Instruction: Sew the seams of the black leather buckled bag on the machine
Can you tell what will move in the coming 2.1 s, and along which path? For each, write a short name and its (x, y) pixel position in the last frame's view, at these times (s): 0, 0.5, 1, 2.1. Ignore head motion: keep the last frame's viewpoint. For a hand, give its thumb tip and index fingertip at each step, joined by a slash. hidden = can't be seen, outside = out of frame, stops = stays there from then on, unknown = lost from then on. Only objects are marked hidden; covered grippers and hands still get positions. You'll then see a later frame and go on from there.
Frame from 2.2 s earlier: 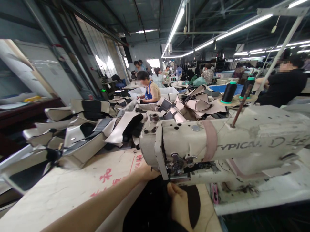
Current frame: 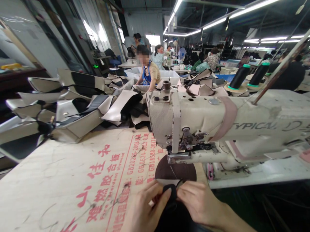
black and beige leather bag: (173, 214) (166, 221) (169, 224) outside
left hand: (169, 192)/(160, 206) (169, 191)/(167, 201) (157, 206)/(171, 197) (172, 193)/(176, 202)
right hand: (182, 198)/(178, 202) (178, 199)/(174, 200) (180, 197)/(174, 197) (178, 194)/(173, 195)

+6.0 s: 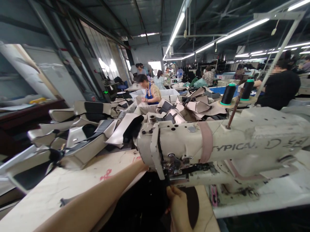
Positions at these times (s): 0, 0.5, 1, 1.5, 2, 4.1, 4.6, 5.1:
black and beige leather bag: (143, 206) (117, 222) (115, 221) (121, 215) (123, 215) (122, 225) (120, 228) (121, 223)
right hand: (165, 184)/(164, 194) (167, 188)/(166, 195) (169, 191)/(165, 195) (168, 185)/(165, 192) (168, 183)/(165, 191) (265, 199)/(265, 183) (272, 191)/(271, 175) (182, 193)/(179, 190)

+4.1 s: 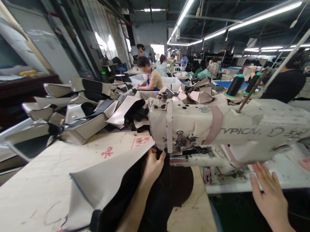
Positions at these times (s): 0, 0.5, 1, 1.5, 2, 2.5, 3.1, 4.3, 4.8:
black and beige leather bag: (124, 190) (121, 192) (122, 188) (123, 191) (127, 187) (125, 184) (127, 185) (122, 183) (125, 191)
left hand: (164, 152)/(158, 150) (164, 154)/(158, 155) (165, 152)/(159, 152) (164, 153)/(159, 152) (164, 151)/(160, 147) (162, 149)/(160, 143) (164, 150)/(161, 144) (161, 150)/(159, 147) unknown
right hand: (251, 180)/(255, 167) (260, 173)/(261, 161) (180, 169)/(177, 166) (170, 158)/(164, 164) (169, 161)/(171, 171) (190, 162)/(188, 166) (258, 170)/(264, 156) unknown

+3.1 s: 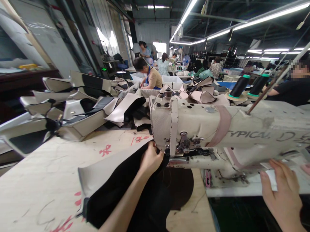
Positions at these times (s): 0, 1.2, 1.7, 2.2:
black and beige leather bag: (125, 187) (120, 184) (122, 193) (125, 202)

